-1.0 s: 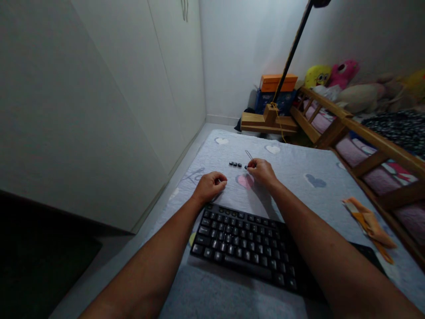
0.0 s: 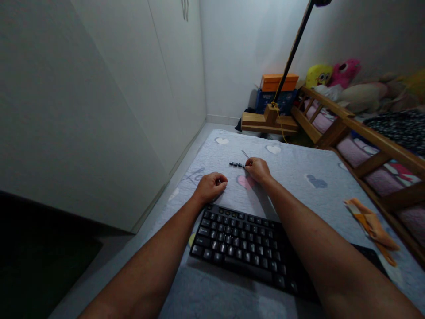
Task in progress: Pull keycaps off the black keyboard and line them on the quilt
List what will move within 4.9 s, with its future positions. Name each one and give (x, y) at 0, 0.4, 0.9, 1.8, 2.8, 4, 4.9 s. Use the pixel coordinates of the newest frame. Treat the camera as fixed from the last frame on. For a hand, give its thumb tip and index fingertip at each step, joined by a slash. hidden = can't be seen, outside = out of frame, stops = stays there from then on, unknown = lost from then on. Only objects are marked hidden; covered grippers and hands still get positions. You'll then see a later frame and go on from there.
wire keycap puller: (248, 159) (249, 158) (249, 158) (249, 158) (276, 174) (254, 225) (255, 224)
right hand: (247, 168)/(245, 167) (247, 168)/(245, 166) (247, 168)/(245, 166) (246, 168)/(245, 166) (274, 163)/(263, 174) (246, 226)/(243, 222) (248, 224)/(245, 222)

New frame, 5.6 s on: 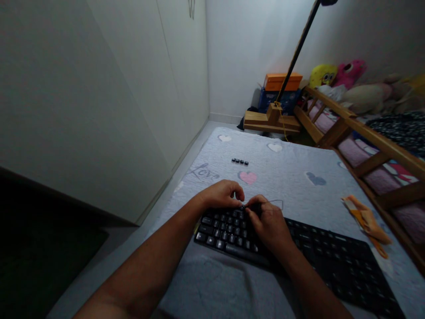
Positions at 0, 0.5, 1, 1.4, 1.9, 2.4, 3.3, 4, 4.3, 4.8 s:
wire keycap puller: (259, 206) (260, 204) (261, 203) (262, 202) (268, 206) (262, 206) (256, 157) stops
black keycap: (243, 206) (243, 206) (244, 207) (245, 206) (246, 202) (249, 202) (253, 165) stops
left hand: (239, 205)/(243, 203) (237, 210)/(242, 206) (237, 209)/(243, 206) (240, 208)/(242, 206) (242, 204)/(243, 201) (244, 205)/(246, 203) (224, 177)/(225, 178) stops
right hand: (249, 208)/(246, 209) (249, 206)/(248, 206) (250, 206)/(248, 205) (251, 205)/(251, 204) (263, 207)/(260, 211) (253, 206)/(248, 204) (255, 166)/(253, 166) stops

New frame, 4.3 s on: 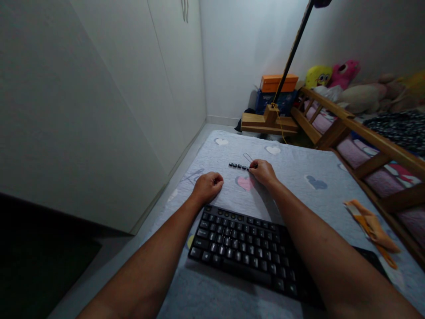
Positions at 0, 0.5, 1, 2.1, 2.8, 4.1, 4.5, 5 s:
wire keycap puller: (251, 160) (251, 160) (252, 160) (276, 173) (277, 229) (272, 232) (267, 232) (267, 234)
right hand: (251, 170)/(249, 168) (251, 170)/(249, 168) (251, 170)/(248, 168) (271, 165)/(265, 172) (266, 228)/(262, 223) (261, 229)/(257, 227) (256, 230)/(254, 228) (256, 231)/(255, 230)

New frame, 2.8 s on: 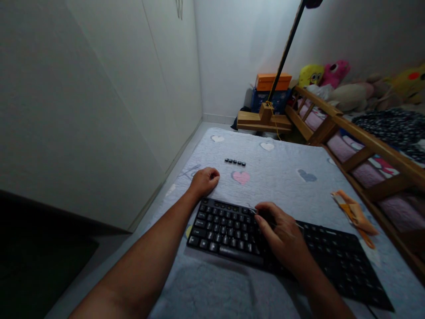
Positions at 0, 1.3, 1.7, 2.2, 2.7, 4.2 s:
wire keycap puller: (268, 215) (264, 219) (259, 219) stops
right hand: (259, 215)/(255, 211) (254, 216)/(251, 216) (250, 218)/(248, 216) (250, 218)/(248, 218) (254, 218)/(250, 217) (249, 218)/(248, 217)

